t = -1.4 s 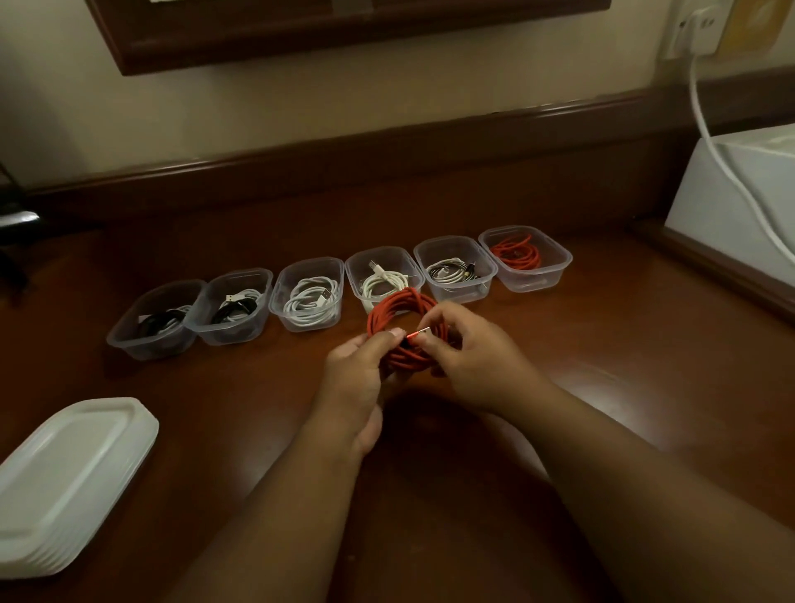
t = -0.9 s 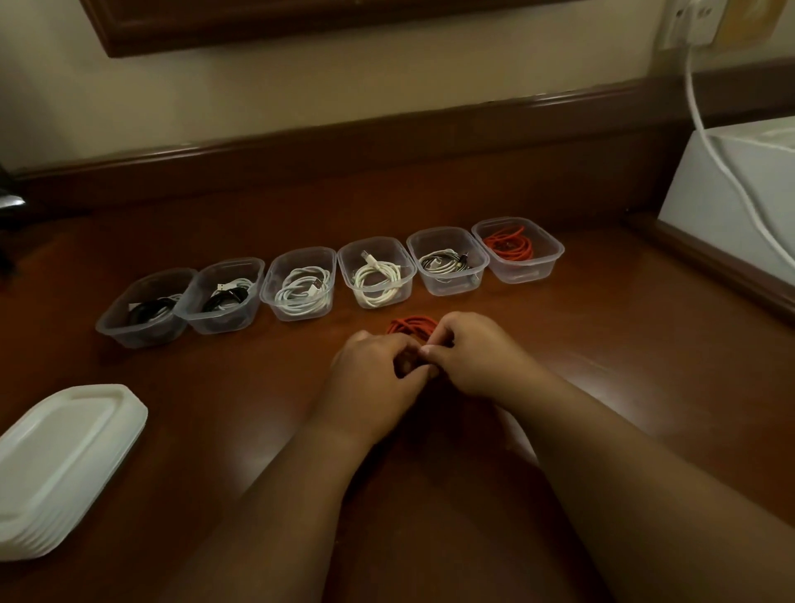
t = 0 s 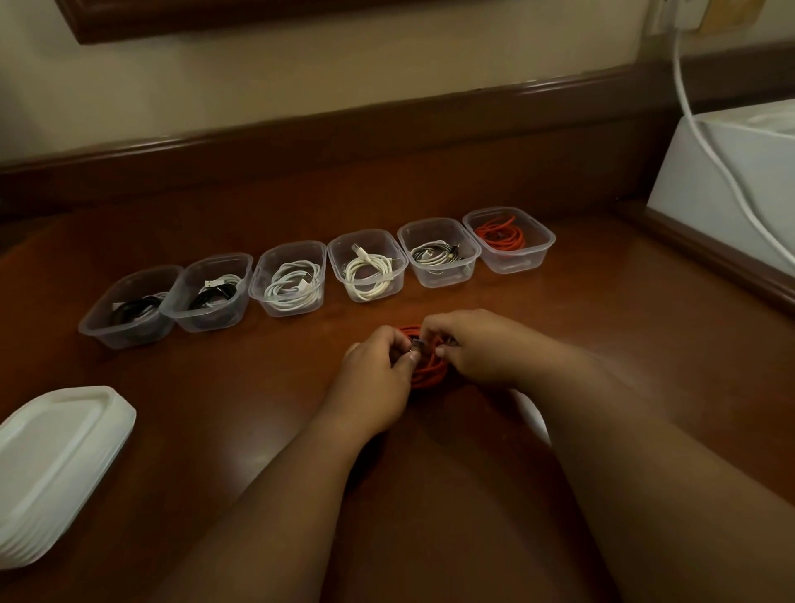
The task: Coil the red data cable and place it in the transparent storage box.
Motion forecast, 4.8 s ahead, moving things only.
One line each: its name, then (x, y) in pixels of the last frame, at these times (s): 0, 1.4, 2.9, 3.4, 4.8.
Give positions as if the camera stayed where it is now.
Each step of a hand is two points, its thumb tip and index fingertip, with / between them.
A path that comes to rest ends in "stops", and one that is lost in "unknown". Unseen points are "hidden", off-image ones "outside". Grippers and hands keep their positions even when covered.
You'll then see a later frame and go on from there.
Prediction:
coiled red data cable: (422, 357) (419, 352) (501, 279) (504, 257) (440, 257)
black-and-white braided cable: (436, 254) (436, 254) (436, 254) (452, 248) (419, 208)
left hand: (416, 350)/(415, 352) (445, 363)/(429, 317) (517, 308)/(499, 239) (450, 252)/(440, 250) (419, 210)/(420, 216)
right hand: (435, 349)/(417, 348) (423, 340)/(436, 347) (494, 264)/(488, 264) (516, 249)/(508, 245) (457, 221)/(451, 228)

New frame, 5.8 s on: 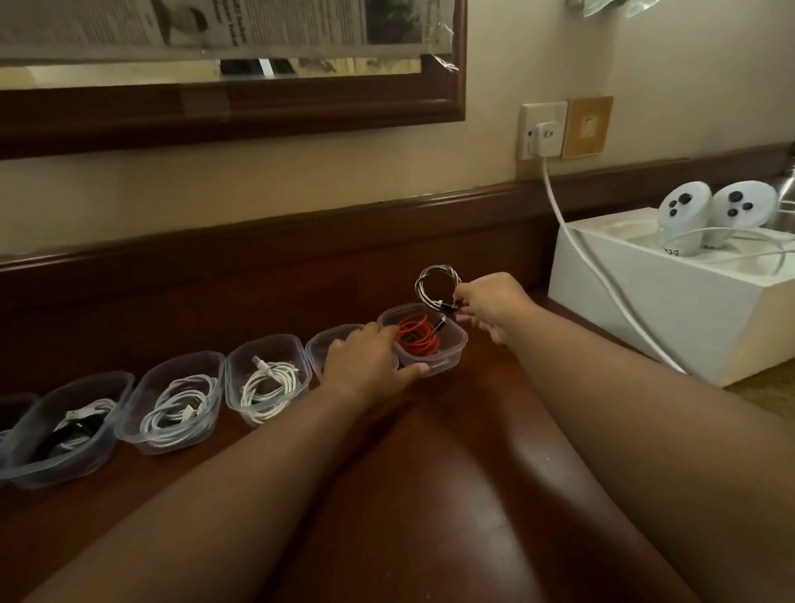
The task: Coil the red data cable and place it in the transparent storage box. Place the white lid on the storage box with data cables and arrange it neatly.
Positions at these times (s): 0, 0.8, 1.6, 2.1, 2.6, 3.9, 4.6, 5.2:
black-and-white braided cable: (439, 290) (429, 338) (444, 438) outside outside outside hidden hidden
clear box with red cable: (424, 338) (419, 340) (434, 456) outside outside outside outside outside
left hand: (428, 363)/(397, 323) (413, 364)/(392, 324) (367, 471)/(352, 405) outside/(215, 581) outside outside outside/(162, 583) outside/(161, 577)
right hand: (456, 297)/(453, 301) (453, 327)/(459, 317) (485, 438)/(489, 451) outside outside/(228, 579) outside outside/(224, 594) outside/(239, 573)

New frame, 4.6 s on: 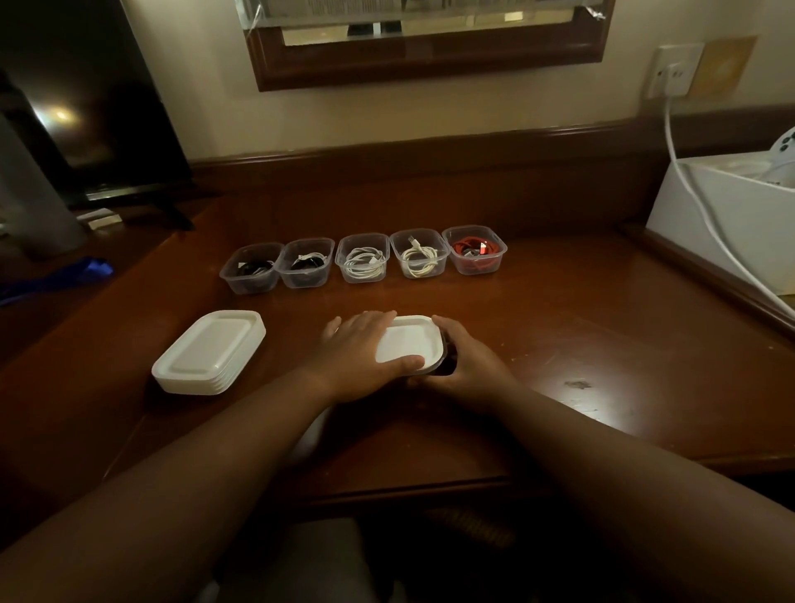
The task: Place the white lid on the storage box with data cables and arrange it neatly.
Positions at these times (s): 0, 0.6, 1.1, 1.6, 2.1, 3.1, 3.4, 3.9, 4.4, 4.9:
clear box with red cable: (400, 357) (396, 358) (395, 362) (422, 350) (482, 320) hidden hidden (483, 322) stops
clear box with black and white cables: (252, 267) (252, 267) (252, 267) (252, 267) (252, 267) (261, 272) (260, 284) (298, 312) (330, 341) (332, 344)
white plastic lid: (395, 342) (394, 343) (393, 343) (425, 330) (484, 304) stops
white plastic lid: (210, 346) (210, 346) (210, 346) (210, 346) (210, 346) (210, 346) (210, 346) (191, 367) (227, 332) (309, 323)
left hand: (421, 357)/(395, 310) (423, 366)/(391, 311) (420, 359)/(391, 312) (402, 373)/(406, 328) (327, 316)/(329, 299) (261, 331)/(249, 329) (253, 328)/(246, 306) (241, 353)/(236, 347) (262, 316)/(260, 304) (347, 333)/(341, 323)
right hand: (410, 379)/(428, 315) (433, 341)/(430, 315) (430, 341)/(428, 312) (414, 374)/(406, 332) (444, 335)/(449, 300) (263, 299)/(251, 274) (268, 307)/(261, 284) (321, 339)/(304, 318) (348, 340)/(332, 316) (361, 341)/(352, 306)

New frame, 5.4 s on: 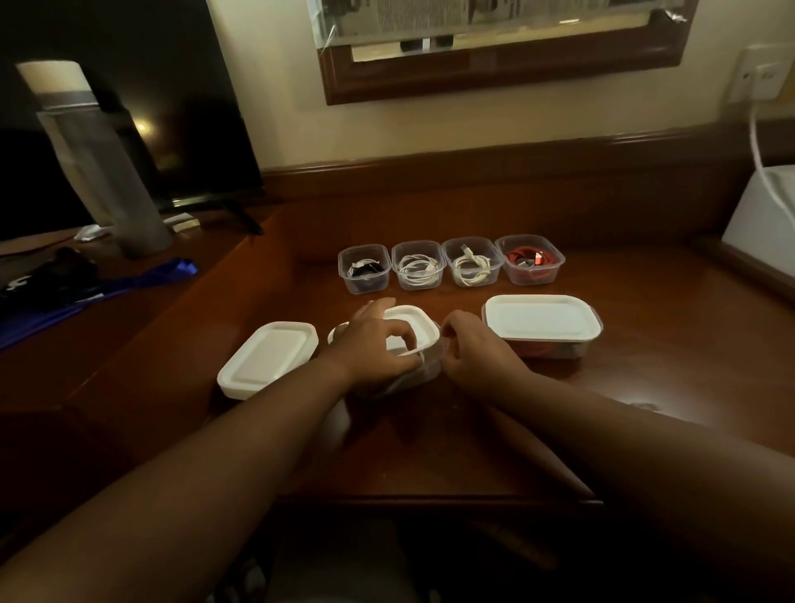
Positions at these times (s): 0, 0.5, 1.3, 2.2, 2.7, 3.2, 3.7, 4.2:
clear box with black and white cables: (390, 356) (393, 361) (389, 361) (332, 303) (312, 274) stops
clear box with black and white cables: (365, 269) (365, 269) (365, 269) (365, 269) (365, 267) (366, 282) (391, 339) (410, 360)
white plastic lid: (385, 333) (393, 344) (389, 342) (331, 291) (312, 263) stops
left hand: (419, 356)/(413, 351) (427, 370)/(416, 317) (426, 359)/(395, 311) (360, 316)/(347, 294) (324, 287)/(319, 267) (321, 293)/(314, 292) (300, 363)/(299, 344) (302, 369)/(299, 358)
right hand: (440, 350)/(437, 334) (429, 344)/(432, 324) (429, 353)/(423, 315) (388, 282)/(380, 267) (369, 298)/(362, 278) (372, 318)/(364, 295) (401, 368)/(405, 332) (423, 394)/(444, 362)

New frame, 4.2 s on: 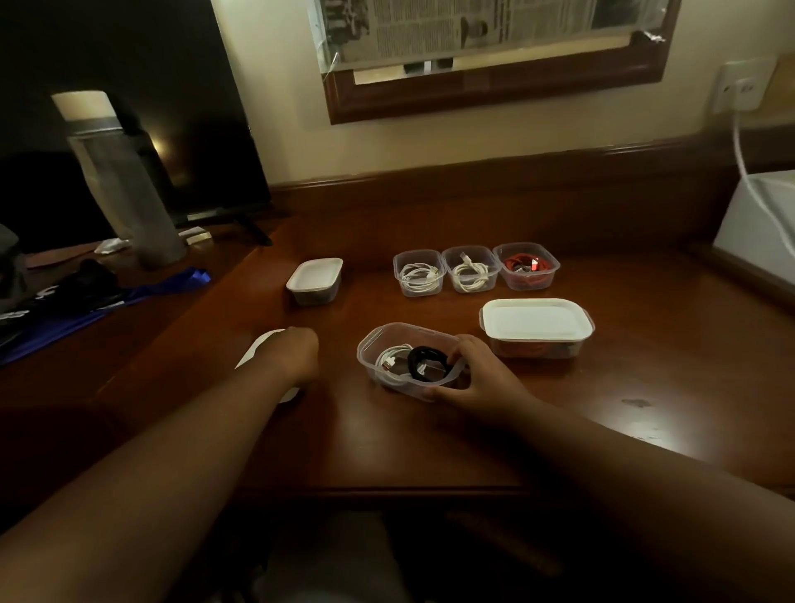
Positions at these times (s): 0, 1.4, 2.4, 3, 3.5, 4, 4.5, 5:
clear box with black and white cables: (411, 362) (418, 361) (411, 363) (407, 371) (389, 350) (365, 282) stops
clear box with white cables: (420, 272) (420, 272) (420, 272) (420, 272) (420, 272) (418, 270) (419, 272) (417, 302)
white plastic lid: (271, 358) (415, 348) (410, 350) (406, 359) (390, 337) (365, 272) stops
left hand: (308, 372)/(305, 362) (429, 365)/(417, 325) (428, 362)/(410, 323) (383, 402)/(400, 361) (394, 368)/(395, 334) (376, 296)/(362, 279) (372, 292)/(363, 272) (340, 340)/(331, 330)
right hand: (423, 392)/(443, 363) (443, 359)/(444, 339) (441, 352)/(446, 322) (433, 335)/(445, 322) (409, 322)/(414, 311) (413, 297)/(412, 272) (411, 306)/(414, 279) (407, 343)/(406, 315)

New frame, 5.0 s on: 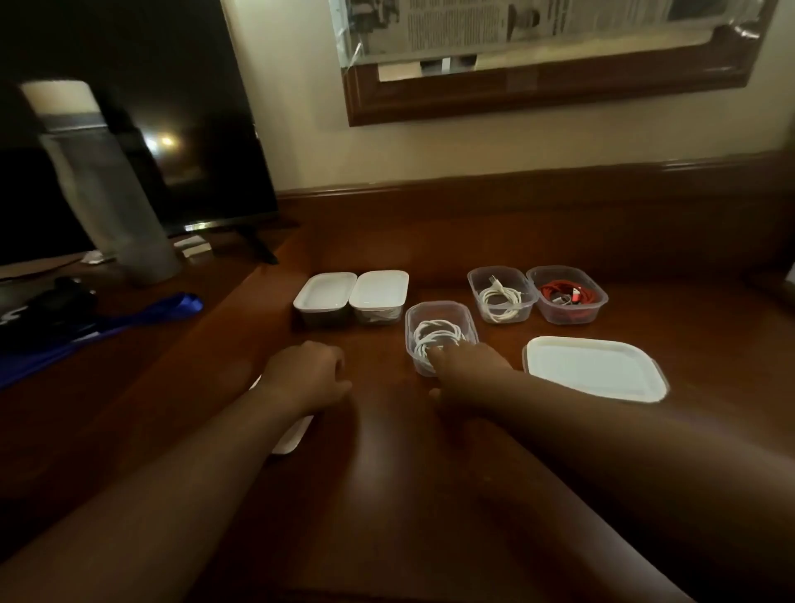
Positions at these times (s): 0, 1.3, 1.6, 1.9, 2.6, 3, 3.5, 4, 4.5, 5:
clear box with white cables: (441, 336) (441, 444) (446, 451) (445, 442) (440, 446) (440, 434) (451, 423) (439, 314) (439, 295) (439, 303)
clear box with cream cables: (502, 295) (502, 295) (502, 295) (502, 295) (502, 295) (502, 295) (502, 295) (502, 293) (500, 300) (467, 351)
white plastic lid: (283, 413) (428, 416) (439, 431) (438, 424) (439, 427) (439, 418) (453, 408) (440, 304) (440, 285) (438, 293)
left hand: (351, 380)/(340, 366) (407, 442)/(422, 433) (437, 448)/(441, 437) (458, 446)/(435, 369) (466, 462)/(439, 383) (467, 446)/(446, 393) (454, 468)/(465, 394) (446, 339)/(441, 303) (447, 324)/(438, 284) (341, 380)/(332, 373)
right hand: (430, 390)/(429, 353) (458, 482)/(486, 377) (462, 485)/(471, 408) (463, 471)/(473, 395) (478, 437)/(478, 386) (486, 428)/(470, 364) (474, 357)/(490, 350) (504, 335)/(498, 303) (507, 321)/(488, 308) (450, 380)/(436, 366)

